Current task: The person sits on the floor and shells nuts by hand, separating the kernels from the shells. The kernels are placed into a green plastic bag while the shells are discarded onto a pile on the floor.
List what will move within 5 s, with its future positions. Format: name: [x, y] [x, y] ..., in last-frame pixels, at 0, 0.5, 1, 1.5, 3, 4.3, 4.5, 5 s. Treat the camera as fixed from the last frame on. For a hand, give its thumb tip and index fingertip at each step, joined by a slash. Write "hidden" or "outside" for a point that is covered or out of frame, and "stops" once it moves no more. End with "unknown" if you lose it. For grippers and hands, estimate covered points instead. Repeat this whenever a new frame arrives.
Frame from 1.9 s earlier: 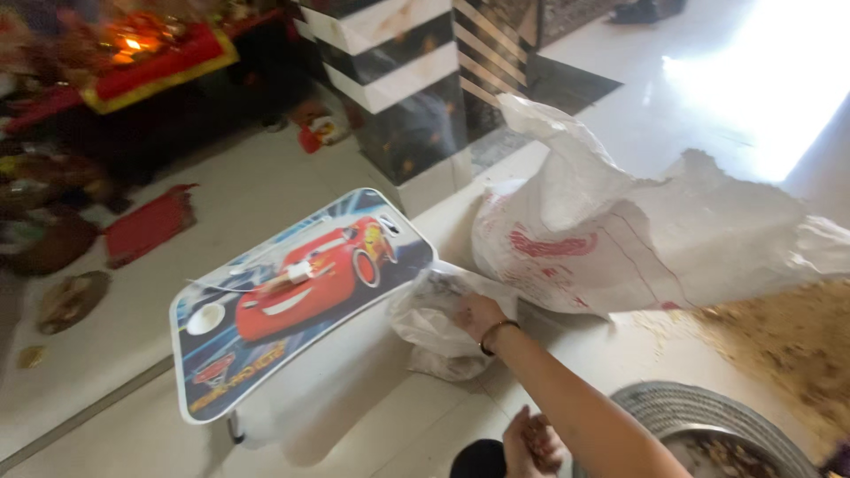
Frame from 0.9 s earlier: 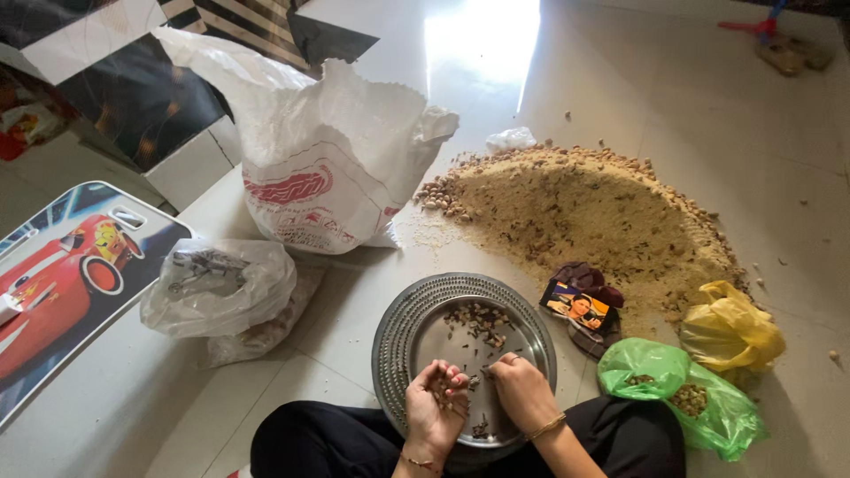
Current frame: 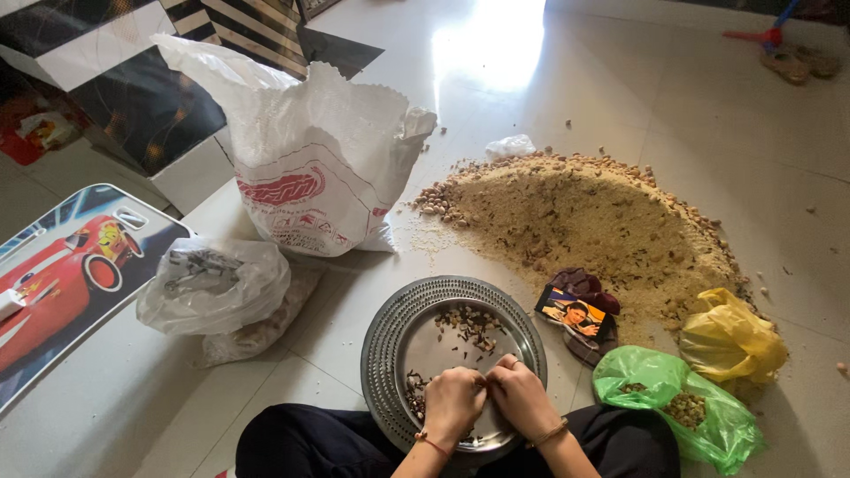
left hand: [486, 388]/[483, 383] [450, 353]/[446, 358] [437, 358]/[444, 358] [438, 349]/[447, 344] [423, 351]/[430, 345] [416, 354]/[425, 347] [419, 352]/[427, 346] [428, 352]/[436, 347]
right hand: [491, 383]/[489, 378] [502, 382]/[500, 378] [494, 374]/[498, 373] [490, 341]/[492, 336] [500, 370]/[509, 365] [533, 319]/[545, 306] [518, 367]/[519, 365] [511, 371]/[511, 366]

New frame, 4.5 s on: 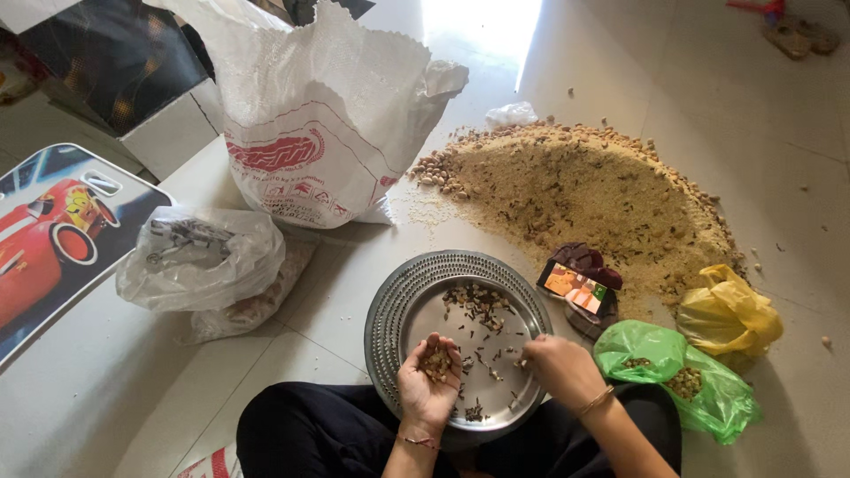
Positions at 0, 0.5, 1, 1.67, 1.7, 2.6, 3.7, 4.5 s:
handful of small brown nuts: [434, 361] [446, 363] [459, 375] [445, 375] [445, 374] [438, 373] [449, 377] [451, 379]
left hand: [423, 343]/[433, 337] [433, 343]/[443, 338] [449, 351]/[463, 343] [436, 350]/[442, 351] [436, 350]/[443, 350] [429, 343]/[443, 337] [439, 352]/[451, 348] [439, 354]/[451, 350]
right hand: [527, 359]/[527, 356] [521, 364]/[522, 358] [497, 352]/[490, 337] [512, 348]/[503, 339] [514, 347]/[504, 338] [506, 329]/[505, 322] [504, 323]/[509, 323] [492, 326]/[487, 320]

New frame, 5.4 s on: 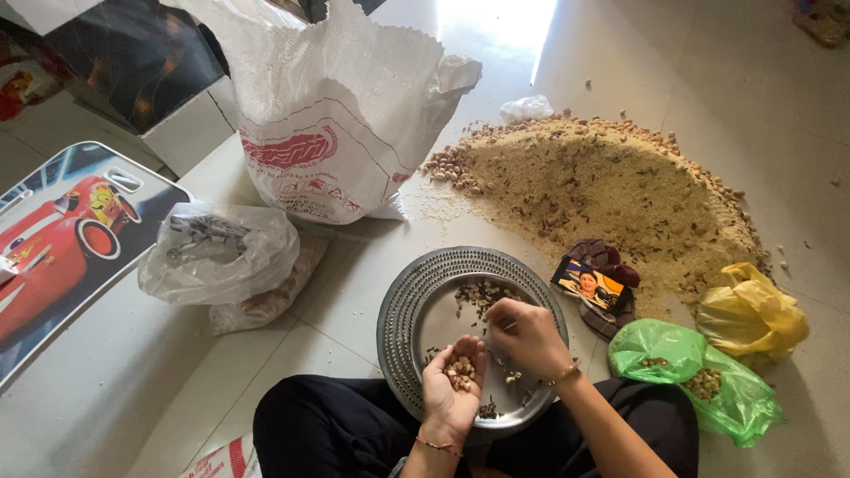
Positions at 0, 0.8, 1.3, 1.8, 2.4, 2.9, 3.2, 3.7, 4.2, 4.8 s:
handful of small brown nuts: [461, 372] [464, 369] [447, 372] [435, 373] stops
left hand: [449, 347]/[463, 340] [450, 347]/[472, 334] [437, 346]/[447, 345] [425, 344]/[432, 357] [430, 349]/[437, 350] stops
right hand: [489, 329]/[487, 317] [501, 350]/[493, 331] [518, 330]/[513, 317] [513, 332]/[500, 319] [487, 334]/[489, 326] [475, 333]/[471, 328] [475, 337]/[479, 332] [469, 343]/[466, 336] [465, 342]/[468, 338] [465, 315]/[465, 318]

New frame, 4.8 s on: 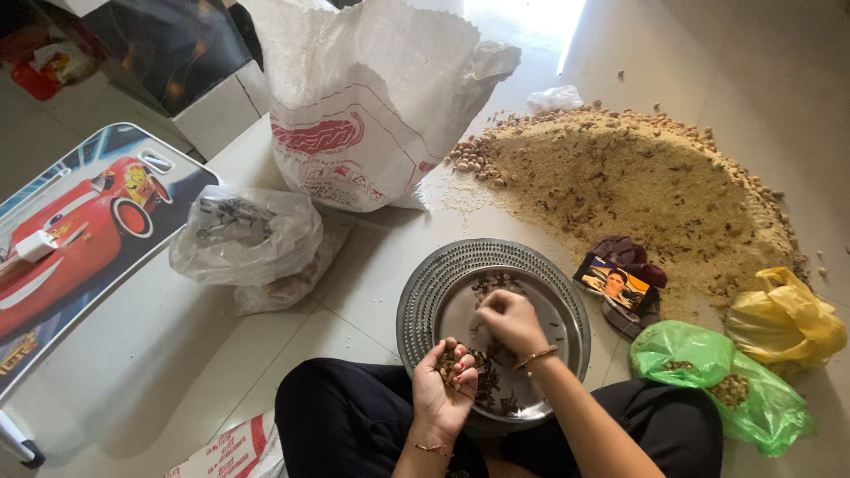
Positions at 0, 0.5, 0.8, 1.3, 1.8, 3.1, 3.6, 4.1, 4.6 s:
handful of small brown nuts: [450, 368] [452, 369] [451, 369] [452, 369] [456, 370] [457, 371] [459, 370] [467, 366] [468, 360]
left hand: [442, 343]/[449, 345] [445, 343]/[452, 346] [444, 343]/[451, 344] [446, 344]/[453, 346] [449, 343]/[456, 346] [450, 345]/[458, 349] [451, 345]/[460, 347] [457, 344]/[464, 345] [457, 335]/[472, 326]
right hand: [478, 308]/[479, 311] [477, 319]/[481, 317] [479, 321]/[480, 316] [486, 319]/[486, 314] [491, 311]/[493, 313] [525, 308]/[520, 307] [523, 318]/[520, 316] [514, 329]/[523, 330] [490, 345]/[483, 337]

